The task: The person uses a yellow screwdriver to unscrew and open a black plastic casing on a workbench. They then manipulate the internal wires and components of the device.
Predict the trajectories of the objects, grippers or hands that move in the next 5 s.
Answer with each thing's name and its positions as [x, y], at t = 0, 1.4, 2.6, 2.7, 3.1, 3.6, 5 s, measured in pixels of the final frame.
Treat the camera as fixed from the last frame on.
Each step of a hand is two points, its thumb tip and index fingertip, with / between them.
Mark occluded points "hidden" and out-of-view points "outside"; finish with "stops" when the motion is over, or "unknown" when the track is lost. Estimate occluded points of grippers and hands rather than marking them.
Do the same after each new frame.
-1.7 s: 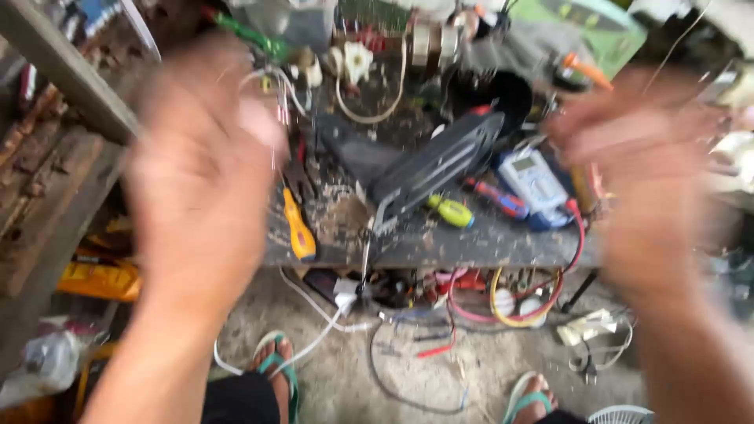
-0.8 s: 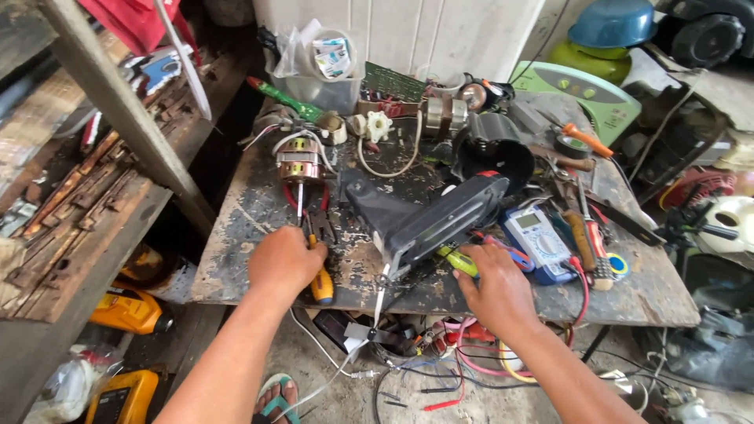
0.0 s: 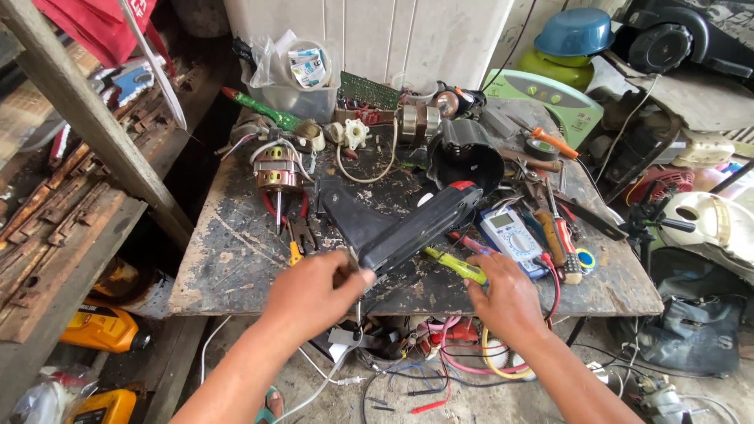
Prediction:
yellow screwdriver: [293, 249] [295, 274] [428, 314] [425, 309] [424, 304] [434, 314] [427, 291]
black plastic casing: [403, 227] [410, 219] stops
stubby green screwdriver: [462, 267] [407, 276] stops
left hand: [362, 279]/[353, 281] [306, 248]/[287, 262] [396, 275]/[408, 269] [396, 271]/[409, 266] [394, 269]/[399, 284] [380, 268]/[365, 282] [378, 267]/[368, 277]
right hand: [471, 285]/[468, 265] [422, 309]/[428, 280] [429, 332]/[420, 320] [428, 326]/[418, 317] [432, 318]/[426, 338] [441, 304]/[417, 327] [441, 310]/[441, 308]

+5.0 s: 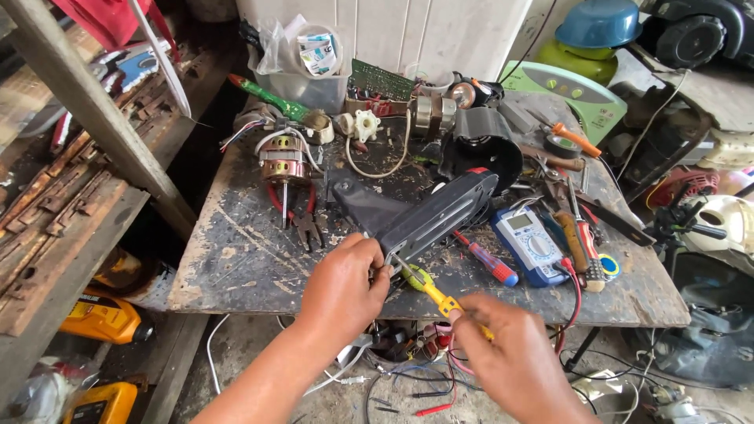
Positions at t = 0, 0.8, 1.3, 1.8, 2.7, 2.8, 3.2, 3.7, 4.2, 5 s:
yellow screwdriver: [439, 299] [447, 310] [442, 307] [438, 306] [445, 316] [443, 315] [445, 316] [458, 318] [462, 330] [436, 323]
left hand: [386, 269]/[375, 281] [380, 265]/[387, 266] [386, 260]/[389, 263] [373, 269]/[382, 269] [369, 270]/[384, 268] [370, 270]/[383, 267] [378, 269]/[385, 266] [375, 273]/[379, 273] [362, 250]/[367, 249] [328, 271]/[336, 270]
right hand: [454, 320]/[453, 317] [451, 322]/[442, 296] [454, 325]/[446, 319] [450, 333]/[449, 331] [453, 340]/[447, 309] [453, 334]/[452, 309] [455, 334]/[450, 312] [475, 335]/[462, 318] [477, 344]/[468, 327] [445, 336]/[444, 330]

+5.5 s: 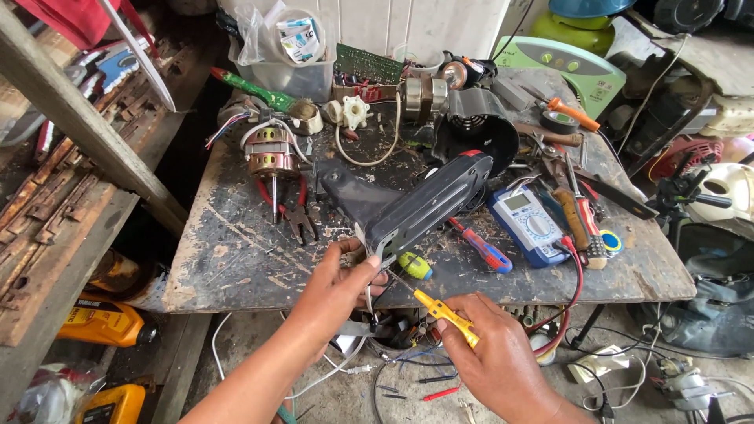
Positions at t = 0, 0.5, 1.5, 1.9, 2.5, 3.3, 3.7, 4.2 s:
yellow screwdriver: [436, 310] [423, 317] [427, 320] [427, 317] [430, 324] [425, 323] [432, 322] [437, 321]
left hand: [371, 258]/[368, 248] [379, 261]/[384, 263] [403, 275]/[377, 254] [392, 284]/[363, 253] [402, 276]/[372, 251] [394, 280]/[367, 250] [389, 274]/[377, 256] [387, 276]/[362, 256]
right hand: [444, 322]/[442, 318] [431, 321]/[427, 337] [436, 337]/[422, 333] [439, 335]/[431, 348] [433, 342]/[427, 317] [421, 345]/[422, 326] [431, 341]/[436, 314] [449, 346]/[443, 319]

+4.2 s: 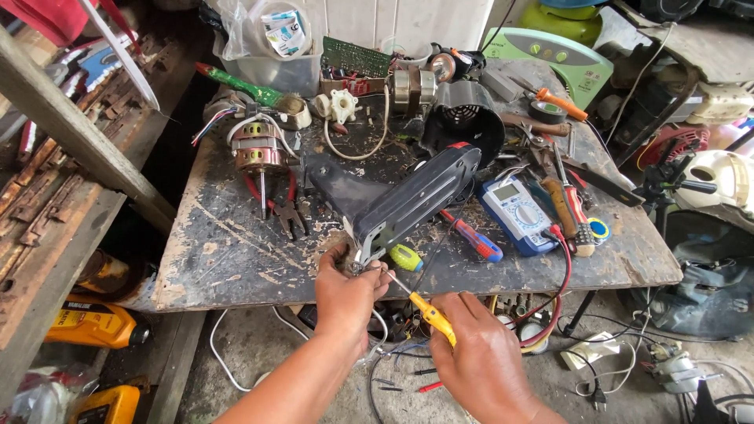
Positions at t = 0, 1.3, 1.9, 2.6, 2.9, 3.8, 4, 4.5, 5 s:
yellow screwdriver: [428, 311] [423, 300] [424, 299] [419, 294] [420, 295] [422, 295] [416, 292] stops
left hand: [377, 268]/[352, 249] [341, 278]/[334, 258] [276, 243]/[278, 232] [354, 275]/[355, 274] [358, 273]/[361, 269] [365, 268]/[347, 284] [366, 268]/[350, 287] [365, 272]/[362, 265] [365, 271]/[353, 274]
right hand: [440, 335]/[433, 309] [429, 318]/[427, 299] [431, 317]/[428, 297] [418, 310]/[415, 292] [423, 302]/[422, 281] [425, 309]/[432, 289] [421, 304]/[427, 316] [427, 307]/[436, 326] [427, 308]/[433, 305]

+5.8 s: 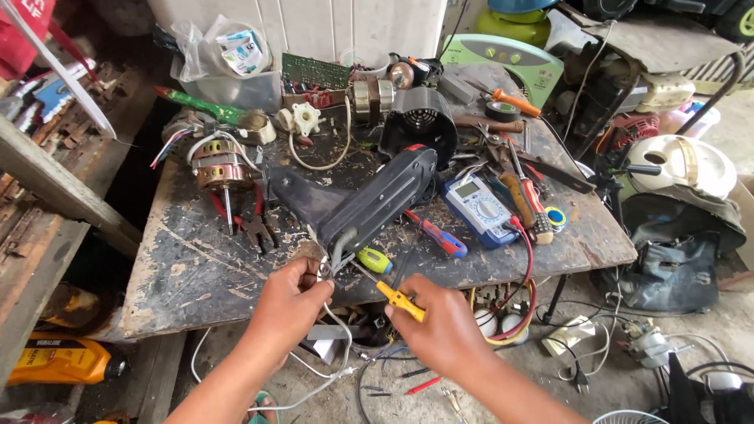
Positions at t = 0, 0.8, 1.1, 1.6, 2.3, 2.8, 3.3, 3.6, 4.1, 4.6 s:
yellow screwdriver: [394, 296] [392, 298] [393, 299] [393, 299] [400, 298] [401, 293] [398, 294] [404, 299] [395, 300] [410, 303]
curved metal bracket: [337, 252] [332, 256] [334, 256] [338, 256] [343, 259] [342, 256] [344, 258] [343, 262] [325, 256] [294, 246]
left hand: [328, 285]/[329, 285] [339, 283]/[318, 263] [336, 277]/[329, 278] [339, 276]/[331, 284] [340, 277]/[336, 289] [340, 276]/[334, 289] [342, 279]/[337, 291] [342, 284]/[334, 296] [324, 284]/[323, 294] [285, 276]/[282, 287]
right hand: [397, 307]/[406, 305] [395, 313]/[404, 305] [398, 312]/[405, 303] [404, 311]/[409, 316] [406, 310]/[411, 308] [412, 313]/[419, 293] [404, 313]/[411, 299] [419, 319]/[416, 304] [404, 318]/[401, 301] [415, 316]/[413, 299]

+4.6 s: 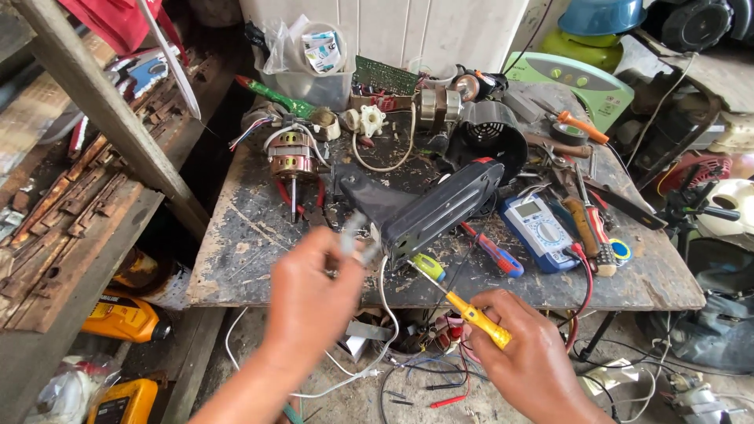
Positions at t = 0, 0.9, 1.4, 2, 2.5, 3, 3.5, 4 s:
yellow screwdriver: [468, 312] [485, 291] [506, 306] [518, 281] [505, 251] [512, 248] [504, 251] [496, 247]
black plastic casing: [429, 208] [429, 208] [426, 208] [422, 208] [463, 199] [459, 198] stops
curved metal bracket: [358, 239] [307, 259] [289, 265] stops
left hand: [357, 266]/[356, 276] [323, 260]/[327, 244] [418, 277]/[448, 247] [433, 262]/[445, 255] [449, 215]/[459, 191] [443, 216]/[446, 189] stops
right hand: [471, 326]/[470, 309] [493, 310]/[491, 288] [510, 321]/[508, 302] [523, 299]/[521, 283] [518, 267]/[511, 259] [520, 264]/[513, 248] [511, 261]/[498, 264] [506, 258]/[498, 269]

